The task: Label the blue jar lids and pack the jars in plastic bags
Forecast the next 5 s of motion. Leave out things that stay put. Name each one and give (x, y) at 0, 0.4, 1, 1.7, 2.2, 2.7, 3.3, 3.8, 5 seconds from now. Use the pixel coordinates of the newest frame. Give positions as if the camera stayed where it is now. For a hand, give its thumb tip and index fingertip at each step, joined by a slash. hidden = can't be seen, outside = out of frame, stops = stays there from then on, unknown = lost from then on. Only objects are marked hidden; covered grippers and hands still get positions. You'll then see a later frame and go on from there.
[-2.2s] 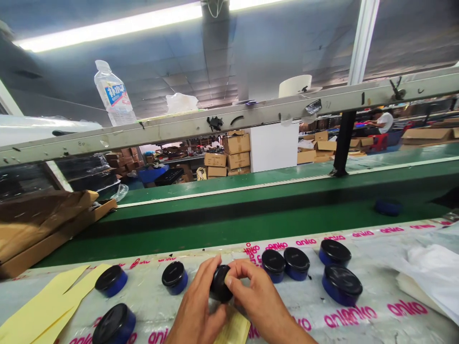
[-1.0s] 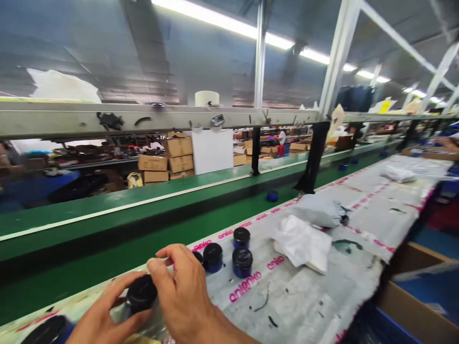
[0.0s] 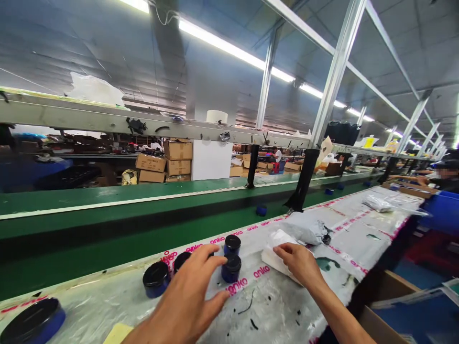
blue jar with black lid: (231, 268) (231, 268) (231, 268) (231, 268) (231, 268) (231, 268) (233, 268) (235, 267) (257, 231)
small clear plastic bag: hidden (285, 258) (278, 261) (235, 242) (234, 238) (234, 250) (233, 258) (235, 258) (258, 228)
left hand: (219, 288)/(227, 262) (284, 277)/(284, 255) (285, 256)/(274, 246) (217, 247)/(224, 246) (218, 245)/(222, 246) (222, 261)/(222, 266) (224, 271)/(221, 276) (221, 276)/(227, 277) (252, 219)/(248, 222)
right hand: (276, 247)/(276, 254) (284, 247)/(283, 253) (276, 241)/(273, 244) (246, 243)/(246, 250) (245, 246)/(243, 253) (249, 266)/(245, 272) (247, 277)/(245, 282) (251, 279)/(247, 284) (270, 216)/(264, 214)

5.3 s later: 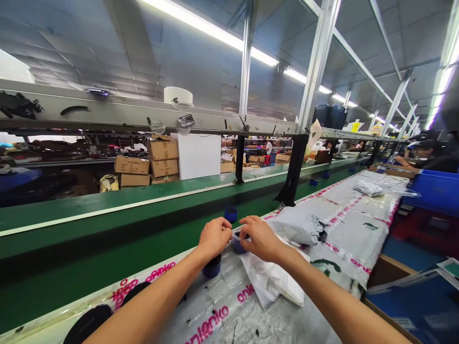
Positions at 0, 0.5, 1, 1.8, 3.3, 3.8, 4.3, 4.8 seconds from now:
small clear plastic bag: hidden hidden hidden (256, 268) (246, 254) (236, 272) (232, 261) (212, 238)
left hand: (234, 226)/(232, 229) (222, 248)/(227, 250) (238, 268)/(243, 266) (244, 265)/(253, 252) (253, 256)/(246, 250) (235, 250)/(225, 251) (216, 250)/(213, 247) (203, 239)/(201, 231)
right hand: (244, 243)/(241, 241) (249, 265)/(254, 269) (251, 258)/(257, 267) (255, 256)/(257, 253) (247, 231)/(250, 228) (228, 247)/(230, 248) (230, 245)/(233, 251) (220, 237)/(221, 229)

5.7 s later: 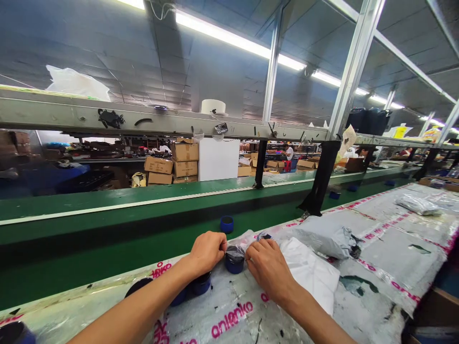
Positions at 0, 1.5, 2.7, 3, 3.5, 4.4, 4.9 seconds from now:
blue jar with black lid: (235, 259) (234, 254) (247, 250) stops
small clear plastic bag: (240, 246) (236, 245) (249, 246) (248, 245) stops
small clear plastic bag: hidden hidden (272, 271) (270, 269) (283, 285) (252, 269) (213, 292)
left hand: (226, 249)/(223, 252) (229, 258)/(221, 258) (245, 239)/(241, 243) (252, 251)/(251, 254) (287, 276)/(277, 271) (257, 265)/(251, 255) (216, 260)/(212, 264)
right hand: (250, 256)/(248, 260) (246, 262)/(244, 267) (269, 260)/(282, 271) (276, 259)/(274, 268) (279, 261)/(283, 271) (255, 250)/(262, 250) (218, 252)/(226, 254)

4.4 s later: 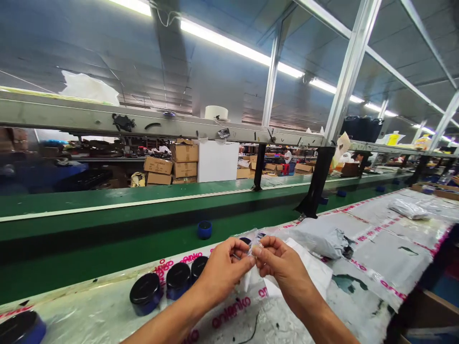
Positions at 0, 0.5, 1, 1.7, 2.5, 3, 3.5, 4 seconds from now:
blue jar with black lid: (199, 269) (199, 269) (199, 269) (199, 269) (207, 275) (206, 255) (220, 254) (226, 252)
small clear plastic bag: (251, 265) (208, 286) (199, 234) (195, 258) (202, 267) (205, 250) (220, 250) (227, 248)
left hand: (256, 260)/(250, 252) (218, 255)/(213, 260) (190, 242)/(190, 240) (185, 272)/(191, 271) (192, 283)/(196, 287) (195, 271)/(200, 273) (204, 247)/(209, 248) (223, 267)/(226, 255)
right hand: (254, 246)/(260, 248) (219, 248)/(226, 251) (221, 227)/(220, 229) (221, 270)/(218, 275) (227, 287)/(219, 291) (221, 263)/(219, 269) (235, 232)/(230, 230) (270, 254)/(277, 261)

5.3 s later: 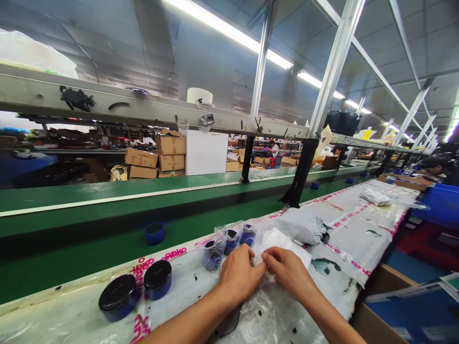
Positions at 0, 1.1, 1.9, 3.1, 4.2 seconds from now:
small clear plastic bag: (261, 268) (252, 259) (158, 236) (165, 267) (159, 278)
left hand: (261, 265)/(255, 260) (246, 254)/(244, 251) (136, 251)/(142, 255) (127, 296)/(137, 293) (135, 299)/(142, 301)
right hand: (262, 256)/(262, 264) (261, 248)/(265, 247) (175, 240)/(173, 245) (178, 285)/(170, 294) (176, 298)/(174, 303)

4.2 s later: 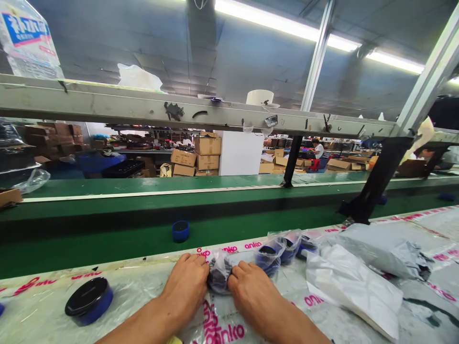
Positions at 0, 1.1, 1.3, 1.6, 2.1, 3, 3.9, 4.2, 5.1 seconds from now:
blue jar with black lid: (219, 274) (251, 260) (256, 258) (260, 259) (269, 262) stops
small clear plastic bag: (219, 267) (251, 255) (256, 253) (260, 254) (269, 257) stops
small clear plastic bag: hidden hidden hidden hidden (333, 272) (402, 257) (239, 278) (205, 241) (186, 261)
left hand: (203, 280)/(206, 283) (246, 249)/(243, 240) (256, 268)/(256, 265) (305, 272)/(308, 262) (327, 284)/(331, 282) (322, 266)/(320, 271) (243, 279)/(227, 281) (186, 247)/(187, 246) (159, 290)/(168, 294)
right hand: (235, 289)/(234, 294) (340, 240)/(337, 240) (331, 263)/(339, 275) (307, 255)/(317, 256) (339, 266)/(333, 268) (442, 255)/(434, 256) (237, 275)/(239, 285) (207, 240)/(211, 246) (205, 286)/(197, 291)

